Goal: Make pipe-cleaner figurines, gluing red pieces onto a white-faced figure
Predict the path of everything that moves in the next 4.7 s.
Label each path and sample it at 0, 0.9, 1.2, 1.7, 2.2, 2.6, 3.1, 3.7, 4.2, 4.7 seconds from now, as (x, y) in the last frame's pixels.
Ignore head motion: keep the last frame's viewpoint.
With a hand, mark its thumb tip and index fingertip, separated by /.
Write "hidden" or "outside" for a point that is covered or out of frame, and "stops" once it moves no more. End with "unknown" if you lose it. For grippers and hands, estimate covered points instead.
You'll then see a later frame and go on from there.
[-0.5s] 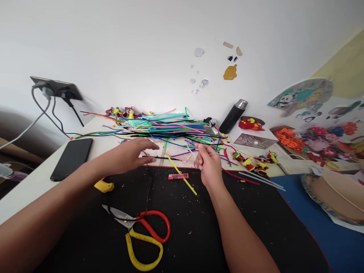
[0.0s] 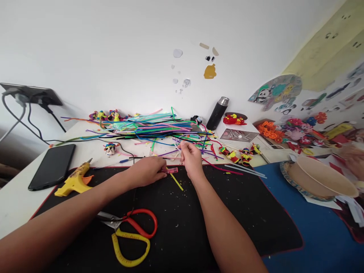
yellow pipe cleaner: (173, 177) (172, 178) (168, 167) (155, 164) stops
left hand: (165, 174)/(163, 172) (170, 177)/(169, 177) (168, 165)/(165, 167) (166, 131)/(167, 133) (171, 133)/(174, 135) (171, 137)/(172, 138) (169, 133)/(172, 133) (159, 132)/(162, 131) (159, 133)/(163, 133) (169, 127)/(171, 128)
right hand: (182, 140)/(179, 148) (183, 139)/(180, 147) (181, 139)/(178, 148) (179, 140)/(176, 149) (168, 149)/(166, 155) (166, 152)/(165, 158) (163, 156)/(162, 160) (160, 162)/(158, 164) (158, 165)/(157, 167) (156, 167)/(157, 168)

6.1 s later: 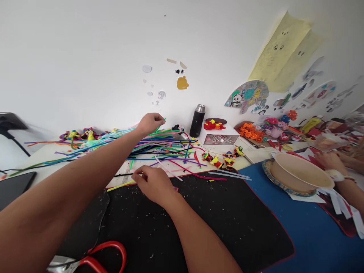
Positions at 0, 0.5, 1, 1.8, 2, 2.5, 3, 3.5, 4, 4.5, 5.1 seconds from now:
long green pipe cleaner: hidden hidden hidden hidden hidden (156, 143) (159, 146) (163, 127) (161, 143) (177, 150) (169, 150)
left hand: (167, 125)/(165, 126) (167, 137)/(165, 138) (158, 142)/(161, 141) (162, 147)/(162, 150) (160, 149)/(162, 151) (153, 148)/(157, 144) (156, 145)/(155, 145) (156, 142)/(154, 143) (157, 150)/(157, 152) (153, 141)/(153, 142) (161, 129)/(158, 133)
right hand: (135, 176)/(134, 178) (159, 153)/(160, 151) (157, 152)/(160, 148) (166, 146)/(164, 148) (166, 146)/(162, 150) (180, 138)/(172, 141) (197, 136)/(185, 141) (161, 149)/(159, 153) (167, 144)/(165, 152) (189, 138)/(177, 147) (165, 145)/(158, 155)

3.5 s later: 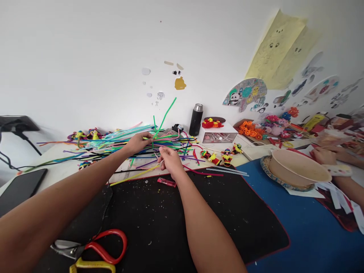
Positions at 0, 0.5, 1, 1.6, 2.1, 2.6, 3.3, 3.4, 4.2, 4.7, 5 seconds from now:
long green pipe cleaner: (161, 125) (160, 141) (174, 146) (167, 147) (164, 148) (163, 151) (163, 141) (170, 142) (102, 183) (92, 155) (100, 167)
green pipe cleaner with bent end: (155, 130) (155, 130) (155, 130) (157, 130) (166, 139) (163, 145) (159, 144) (162, 141) (146, 171) (148, 171) (141, 180)
left hand: (155, 139)/(153, 141) (156, 147)/(156, 149) (152, 139)/(153, 140) (159, 127)/(156, 131) (161, 142)/(162, 141) (160, 148)/(160, 151) unknown
right hand: (159, 146)/(157, 150) (165, 140)/(163, 149) (185, 134)/(173, 143) (163, 142)/(157, 152) (162, 144)/(163, 157) (160, 146)/(160, 160) (156, 144)/(149, 150) (164, 140)/(153, 149) (140, 158)/(139, 172) (141, 166)/(147, 175) (142, 159)/(144, 165)

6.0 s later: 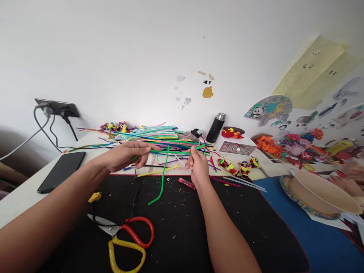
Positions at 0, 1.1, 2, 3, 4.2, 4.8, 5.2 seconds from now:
long green pipe cleaner: (160, 153) (171, 160) (150, 144) (168, 160) (156, 178) (153, 175) (153, 176)
left hand: (153, 149)/(159, 153) (168, 162)/(168, 166) (158, 129)/(152, 137) (174, 150)/(167, 157) (164, 147)/(162, 152) (166, 146)/(161, 151) (167, 146)/(161, 152)
right hand: (192, 144)/(188, 153) (186, 146)/(181, 154) (155, 144)/(159, 157) (175, 140)/(172, 152) (155, 150)/(156, 163) stops

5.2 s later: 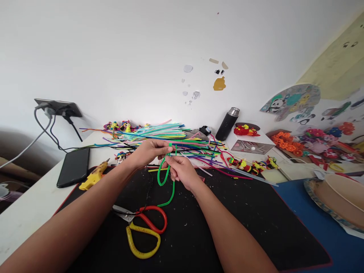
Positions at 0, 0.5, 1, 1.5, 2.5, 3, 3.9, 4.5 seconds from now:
long green pipe cleaner: (161, 185) (165, 173) (163, 164) (167, 161) (161, 146) (159, 141) (159, 145) (158, 146)
left hand: (176, 151)/(169, 156) (168, 137)/(163, 142) (159, 131)/(157, 139) (159, 131)/(157, 137) (156, 131)/(154, 134) (168, 151)/(170, 150) (159, 134)/(156, 139) (153, 130)/(151, 134)
right hand: (165, 155)/(163, 168) (164, 155)/(161, 166) (157, 164)/(167, 174) (161, 160)/(167, 173) (165, 156)/(164, 168) stops

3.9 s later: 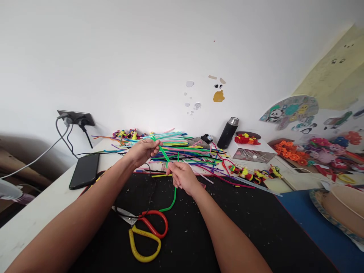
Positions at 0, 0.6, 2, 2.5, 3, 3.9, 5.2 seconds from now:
long green pipe cleaner: (163, 151) (162, 152) (164, 150) (166, 149) (175, 152) (178, 157) (172, 162)
left hand: (163, 141)/(160, 145) (157, 137)/(156, 141) (161, 145)/(161, 147) (164, 147)/(162, 147) (173, 149)/(171, 150) (178, 159)/(171, 164) (166, 172)/(163, 178)
right hand: (168, 161)/(168, 174) (167, 162)/(167, 175) (170, 158)/(168, 170) (178, 153)/(174, 163) (178, 153)/(176, 160) (178, 154)/(181, 163) (170, 167)/(171, 174)

